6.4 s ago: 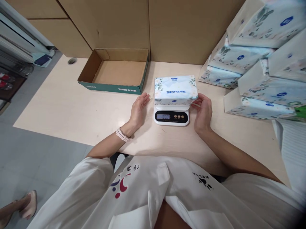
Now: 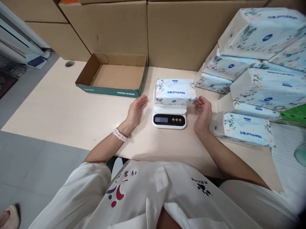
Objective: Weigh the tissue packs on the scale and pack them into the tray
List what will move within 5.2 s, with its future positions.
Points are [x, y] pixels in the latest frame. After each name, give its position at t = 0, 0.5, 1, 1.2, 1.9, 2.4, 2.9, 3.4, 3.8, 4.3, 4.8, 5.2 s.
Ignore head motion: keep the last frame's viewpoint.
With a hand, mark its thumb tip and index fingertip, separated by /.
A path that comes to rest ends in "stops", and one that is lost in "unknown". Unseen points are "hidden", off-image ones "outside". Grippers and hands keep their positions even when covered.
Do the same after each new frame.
white floral tissue pack: [244, 129] [244, 129] [244, 129] [244, 129] [244, 129] [244, 129] [244, 129] [244, 129] [244, 129] [244, 128] [178, 93] [176, 94]
white floral tissue pack: [175, 92] [175, 92] [175, 92] [175, 92] [169, 87] [125, 75] [112, 74] [99, 66] [102, 66] stops
left hand: [140, 97]/[146, 96] [145, 100]/[147, 97] [145, 101]/[146, 98] [145, 101]/[146, 98] [161, 89]/[156, 74] [117, 75]/[110, 65] [111, 88]/[107, 81] [113, 90]/[107, 78] [141, 92]/[137, 77] unknown
right hand: [209, 101]/[199, 97] [207, 101]/[198, 98] [206, 100]/[197, 98] [206, 100]/[197, 98] [179, 85]/[182, 75] [127, 79]/[125, 66] [116, 81]/[118, 74] [105, 74]/[107, 65] outside [283, 137]/[254, 123] unknown

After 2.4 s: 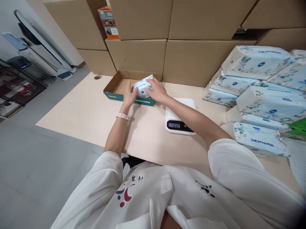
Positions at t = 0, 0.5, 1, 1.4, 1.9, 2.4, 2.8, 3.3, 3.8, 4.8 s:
white floral tissue pack: [256, 139] [256, 139] [256, 139] [256, 139] [256, 136] [191, 101] [189, 103] stops
white floral tissue pack: [144, 87] [133, 85] [124, 79] stops
left hand: [138, 85]/[133, 78] [132, 96]/[129, 89] [133, 97]/[130, 88] [161, 98]/[159, 87] unknown
right hand: [147, 89]/[145, 80] [136, 90]/[138, 85] [128, 85]/[130, 78] outside [295, 144]/[264, 132] unknown

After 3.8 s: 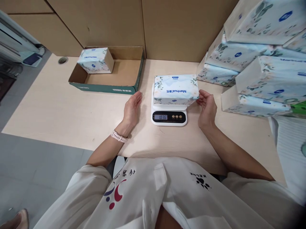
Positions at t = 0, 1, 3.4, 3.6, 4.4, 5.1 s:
white floral tissue pack: [175, 90] [175, 90] [175, 91] [172, 85] [119, 70] [120, 64]
right hand: [211, 93]/[198, 90] [208, 94]/[197, 92] [197, 99]/[190, 94] [184, 97]/[182, 89] [126, 78]/[125, 68] outside

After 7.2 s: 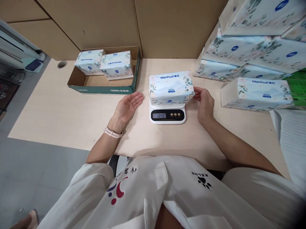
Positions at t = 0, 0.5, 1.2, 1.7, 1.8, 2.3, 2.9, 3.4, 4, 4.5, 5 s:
white floral tissue pack: [171, 88] [171, 88] [171, 88] [171, 88] [171, 88] [171, 88] [171, 88] [171, 88] [168, 90] [103, 74] [94, 77]
left hand: [132, 94]/[139, 93] [132, 95]/[138, 94] [134, 96]/[138, 94] [134, 96]/[138, 94] [134, 96]/[138, 95] [134, 96]/[138, 94] [134, 96]/[138, 95] [134, 96]/[138, 94] [147, 99]/[154, 86] unknown
right hand: [205, 87]/[191, 89] [201, 89]/[190, 91] [196, 90]/[190, 91] [193, 91]/[190, 91] [192, 91]/[190, 91] [192, 91]/[190, 91] [192, 91]/[189, 91] [194, 91]/[190, 91] [190, 96]/[181, 87] [113, 84]/[114, 67] [102, 81]/[104, 81]

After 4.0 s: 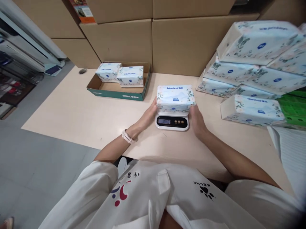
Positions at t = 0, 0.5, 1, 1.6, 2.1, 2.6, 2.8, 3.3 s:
white floral tissue pack: [175, 99] [122, 81] [111, 83] [106, 84] [101, 79] [99, 84] [99, 82] [95, 81]
right hand: [194, 105]/[186, 98] [129, 90]/[131, 76] [118, 86]/[119, 87] [115, 91]/[115, 80] [108, 87]/[106, 71] [110, 87]/[106, 89] [115, 91]/[112, 94] [261, 109]/[288, 84]

